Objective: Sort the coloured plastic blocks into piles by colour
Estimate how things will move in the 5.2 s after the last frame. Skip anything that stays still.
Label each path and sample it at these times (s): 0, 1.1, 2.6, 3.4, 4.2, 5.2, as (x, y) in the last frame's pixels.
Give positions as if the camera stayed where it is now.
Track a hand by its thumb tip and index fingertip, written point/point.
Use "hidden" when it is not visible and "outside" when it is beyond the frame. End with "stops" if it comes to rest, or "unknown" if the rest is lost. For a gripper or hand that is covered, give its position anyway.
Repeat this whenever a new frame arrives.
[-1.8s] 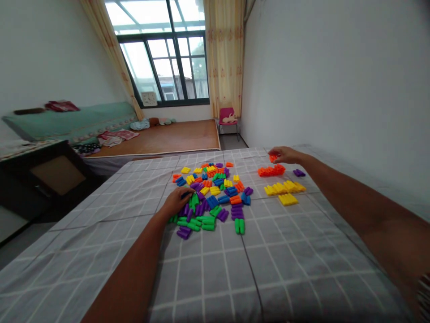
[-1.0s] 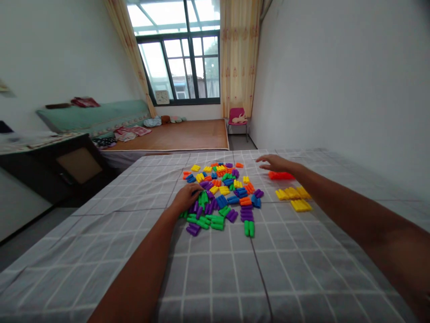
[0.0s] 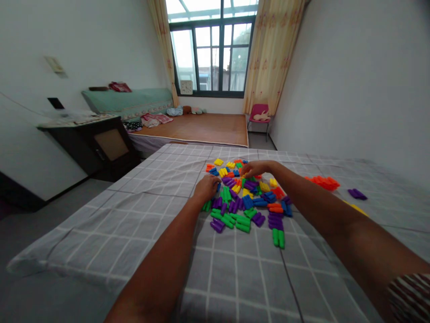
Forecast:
orange plastic block: (210, 168) (209, 168) (309, 175) (307, 179) stops
orange plastic block: hidden hidden hidden hidden (238, 165) (313, 189)
left hand: (217, 183)/(221, 183) (215, 184)/(221, 183) (239, 188)/(237, 187) (238, 188)/(237, 188) (231, 194)/(235, 189) (230, 192)/(233, 186)
right hand: (244, 177)/(241, 175) (213, 168)/(209, 166) (314, 178)/(303, 166) (316, 182)/(304, 170) (239, 175)/(239, 170) (315, 195)/(314, 192)

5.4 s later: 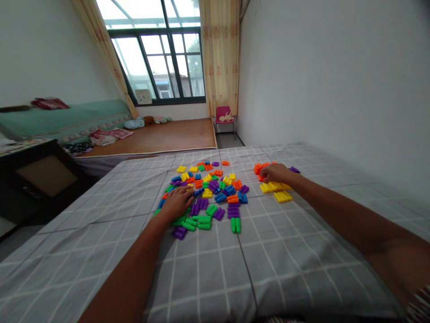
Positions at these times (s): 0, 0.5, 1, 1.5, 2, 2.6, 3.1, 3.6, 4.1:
orange plastic block: hidden hidden hidden (197, 178) (190, 181) (268, 169) (266, 175) hidden hidden
left hand: (193, 198)/(197, 191) (193, 199)/(197, 191) (193, 198)/(196, 191) (188, 195)/(191, 192) (188, 195)/(187, 196) stops
right hand: (267, 181)/(264, 179) (266, 180)/(264, 180) (282, 170)/(284, 167) (231, 176)/(232, 177) (195, 190)/(195, 182) (267, 174)/(260, 171) (263, 178)/(263, 175) (218, 170)/(217, 170) (211, 173)/(204, 165)

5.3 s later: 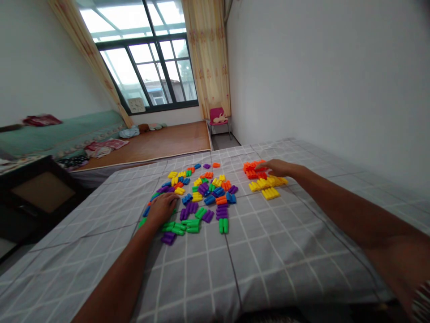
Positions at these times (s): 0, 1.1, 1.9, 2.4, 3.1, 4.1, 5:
purple plastic block: (222, 214) (222, 214) (222, 214) (222, 214) (219, 215) (225, 183) (289, 165)
left hand: (177, 201)/(180, 199) (201, 201)/(205, 200) (205, 196)/(209, 195) (201, 195)/(207, 188) (197, 181)/(198, 186) (223, 190)/(224, 189) (213, 188)/(213, 186)

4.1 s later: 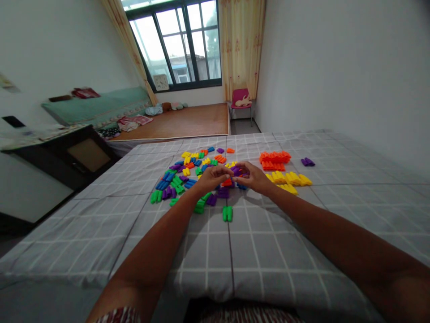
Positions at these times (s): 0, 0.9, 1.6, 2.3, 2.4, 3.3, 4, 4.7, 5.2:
purple plastic block: (236, 170) (318, 161) (319, 163) (319, 163) (319, 163) (319, 163) hidden hidden hidden
orange plastic block: (227, 182) (227, 182) (227, 182) (211, 175) (211, 182) stops
purple plastic block: hidden hidden (217, 192) (217, 192) (217, 192) (235, 175) (296, 136) (317, 168) (315, 169)
left hand: (233, 177)/(234, 176) (222, 173)/(223, 172) (209, 180)/(215, 174) (216, 177)/(216, 175) (208, 174)/(210, 172) (240, 179)/(235, 172) (234, 170)/(233, 169) (232, 174)/(231, 175) (192, 147)/(192, 147)
right hand: (235, 180)/(236, 168) (322, 164)/(315, 157) (270, 160)/(263, 157) (257, 177)/(248, 177) (253, 182)/(243, 182) (240, 186)/(235, 170) (292, 149)/(290, 139) (320, 174)/(311, 168) (316, 166)/(314, 163)

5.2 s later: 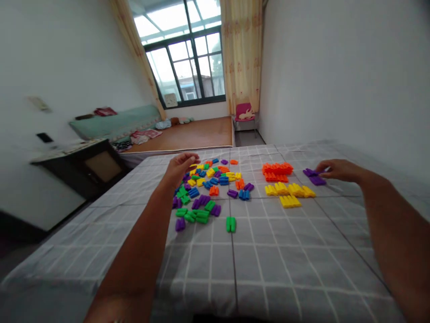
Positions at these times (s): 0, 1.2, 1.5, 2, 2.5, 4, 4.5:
purple plastic block: hidden (215, 182) (245, 182) (332, 174) (330, 170) (326, 174) (326, 174)
purple plastic block: hidden hidden hidden hidden hidden (201, 201) (202, 186)
left hand: (197, 160)/(197, 159) (220, 179)/(223, 175) (234, 185)/(235, 178) (228, 191)/(229, 188) (228, 194)/(229, 193) (180, 180)/(185, 179) (199, 190)/(203, 185)
right hand: (318, 176)/(316, 173) (222, 187)/(211, 177) (249, 187)/(240, 177) (335, 178)/(332, 171) (334, 173)/(328, 167) (204, 203)/(204, 197) (207, 190)/(206, 187)

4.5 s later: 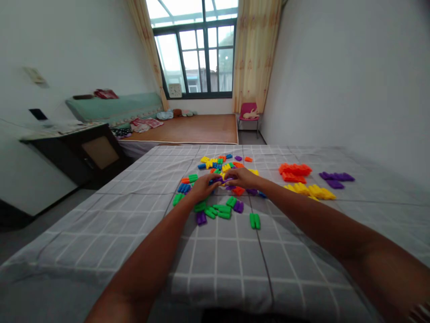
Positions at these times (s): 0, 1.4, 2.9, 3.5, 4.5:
purple plastic block: (222, 179) (346, 185) stops
purple plastic block: (238, 158) (238, 158) (215, 166) hidden hidden
left hand: (220, 183)/(221, 179) (214, 183)/(217, 181) (191, 182)/(197, 177) (185, 181)/(188, 179) (182, 178)/(186, 177)
right hand: (227, 184)/(225, 181) (275, 175)/(272, 173) (215, 169)/(215, 168) (195, 194)/(189, 188) unknown

